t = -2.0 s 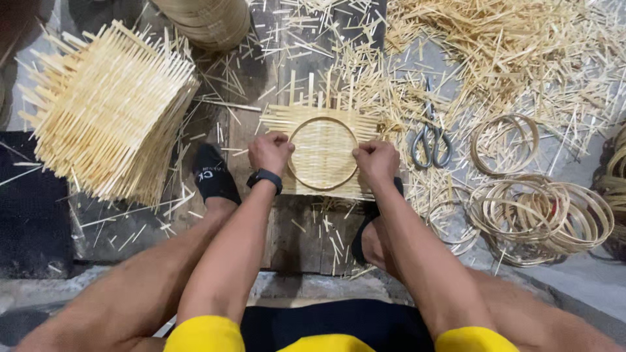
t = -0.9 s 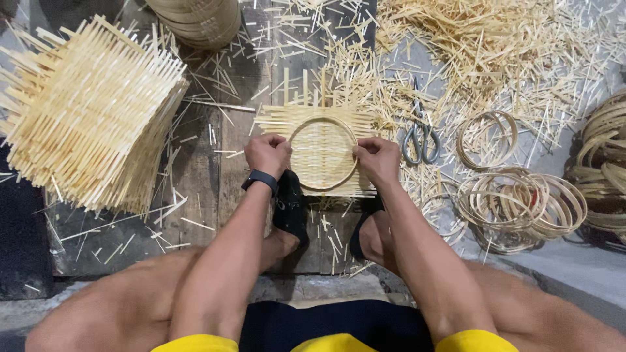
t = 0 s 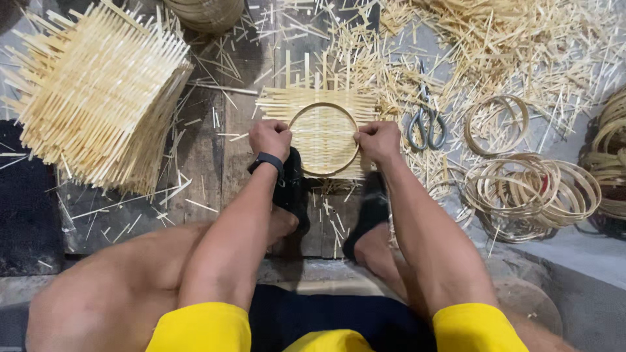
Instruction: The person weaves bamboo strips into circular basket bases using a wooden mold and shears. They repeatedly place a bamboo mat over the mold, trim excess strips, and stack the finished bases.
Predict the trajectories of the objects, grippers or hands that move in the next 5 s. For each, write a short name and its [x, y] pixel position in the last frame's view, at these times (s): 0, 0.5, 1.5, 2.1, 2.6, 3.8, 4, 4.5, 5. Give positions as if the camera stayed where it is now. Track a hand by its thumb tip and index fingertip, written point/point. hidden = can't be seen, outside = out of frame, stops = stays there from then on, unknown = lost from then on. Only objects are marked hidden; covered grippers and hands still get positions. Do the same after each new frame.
bamboo rim ring: [323, 139] [320, 150] [326, 145] [322, 145] [336, 134] [335, 122] [332, 125] [341, 128] [346, 130]
woven bamboo mat: [321, 133] [321, 133] [326, 136] [325, 141] [348, 134] [342, 114] [337, 116] [348, 118] [351, 119]
metal shears: [424, 110] [424, 110] [424, 110] [424, 110] [424, 110] [435, 117] [379, 140] [385, 130] [385, 125]
left hand: [288, 131]/[286, 129] [287, 141]/[285, 135] [321, 108]/[319, 109] [322, 111]/[312, 109] [317, 153]/[330, 146] [343, 149]/[333, 107] [339, 147]/[335, 111] [355, 147]/[351, 115] [350, 152]/[359, 123]
right hand: [356, 134]/[361, 132] [348, 146]/[357, 142] [331, 109]/[329, 104] [370, 87]/[368, 89] [428, 142]/[432, 145] [394, 141]/[395, 145] [363, 153]/[369, 166] [385, 152]/[405, 142] [390, 143]/[404, 134]

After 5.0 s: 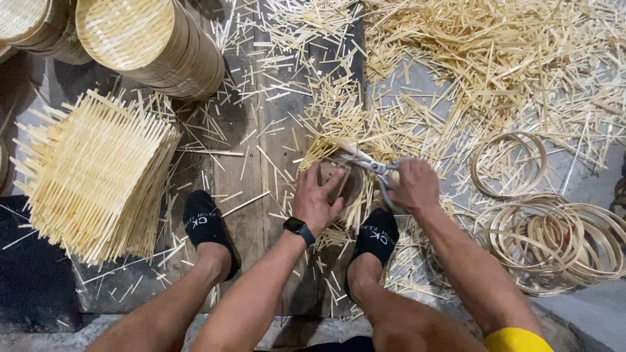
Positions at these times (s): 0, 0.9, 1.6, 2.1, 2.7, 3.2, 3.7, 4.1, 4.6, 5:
round wooden mold: [333, 181] [332, 180] [331, 178] [337, 179] [339, 183] [333, 183] [335, 187] [344, 182] [347, 187] [349, 192]
metal shears: [378, 168] [374, 164] [385, 167] [386, 165] [382, 165] [387, 170] [389, 171] [471, 187] [476, 125] [429, 148]
left hand: [337, 203]/[343, 174] [346, 191]/[313, 157] [352, 191]/[313, 163] [348, 200]/[332, 157] [339, 207]/[345, 168] [343, 207]/[344, 172] [334, 218]/[350, 187] [355, 200]/[331, 168] [348, 203]/[329, 168] [325, 129]/[320, 131]
right hand: [388, 184]/[405, 172] [387, 180]/[404, 172] [392, 185]/[408, 169] [400, 172]/[412, 169] [404, 178]/[404, 171] [393, 178]/[411, 172] [398, 180]/[410, 181] [459, 201]/[475, 209] [452, 144]/[469, 155] [409, 179]/[417, 173]

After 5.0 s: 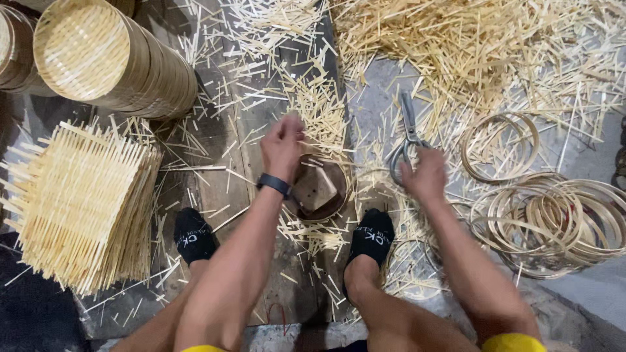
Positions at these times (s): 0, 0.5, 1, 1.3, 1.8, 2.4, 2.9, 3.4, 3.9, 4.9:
bamboo rim ring: [316, 189] [330, 194] [327, 191] [327, 192] [327, 195] [324, 186] [322, 184] [320, 181] [322, 183] [279, 141]
woven bamboo mat: hidden hidden hidden hidden hidden hidden [319, 184] [318, 179] [319, 179] [279, 141]
round wooden mold: [317, 189] [317, 189] [325, 195] [324, 195] [324, 199] [317, 192] [322, 197] [313, 203] [314, 200] [399, 181]
left hand: [304, 128]/[302, 130] [335, 166]/[326, 163] [299, 181]/[294, 181] [302, 182]/[294, 181] [311, 208]/[312, 205] [312, 203]/[314, 199] [335, 203]/[309, 168] [314, 188]/[307, 170] [305, 181]/[307, 169] [276, 177]/[285, 165]
right hand: [398, 170]/[406, 164] [353, 190]/[355, 191] [356, 193]/[358, 192] [357, 192]/[359, 192] [351, 204]/[349, 204] [345, 200]/[351, 187] [330, 203]/[357, 167] [322, 201]/[343, 182] [324, 195]/[342, 186] [399, 178]/[433, 159]

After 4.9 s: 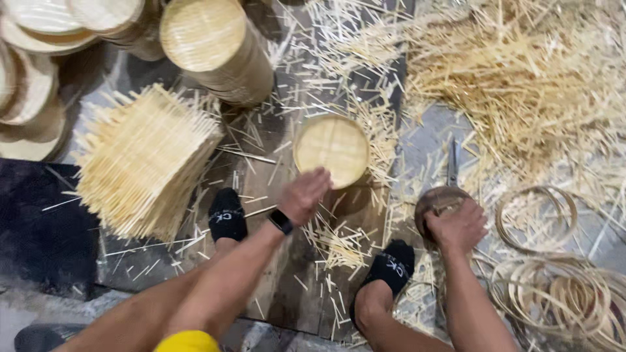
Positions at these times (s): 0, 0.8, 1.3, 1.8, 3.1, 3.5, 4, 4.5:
bamboo rim ring: [332, 151] [194, 24] [201, 41] stops
woven bamboo mat: [332, 151] [194, 24] [201, 41] stops
round wooden mold: [442, 211] [447, 215] [396, 200] [341, 198] hidden hidden hidden hidden
woven bamboo mat: [149, 156] [149, 156] [149, 156] [149, 156] [343, 196] [338, 200] [346, 197] [343, 197]
left hand: [318, 183]/[329, 174] [217, 71]/[221, 69] [316, 155]/[301, 142] [223, 165]/[217, 148] [312, 204]/[292, 183] [304, 195]/[299, 187] [334, 232]/[355, 200] [333, 229]/[358, 204]
right hand: [429, 214]/[465, 204] [431, 215]/[474, 206] [422, 195]/[414, 188] [373, 206]/[372, 203] [374, 209]/[377, 203] [371, 209]/[376, 204] [378, 208]/[381, 201] [459, 198]/[479, 192]

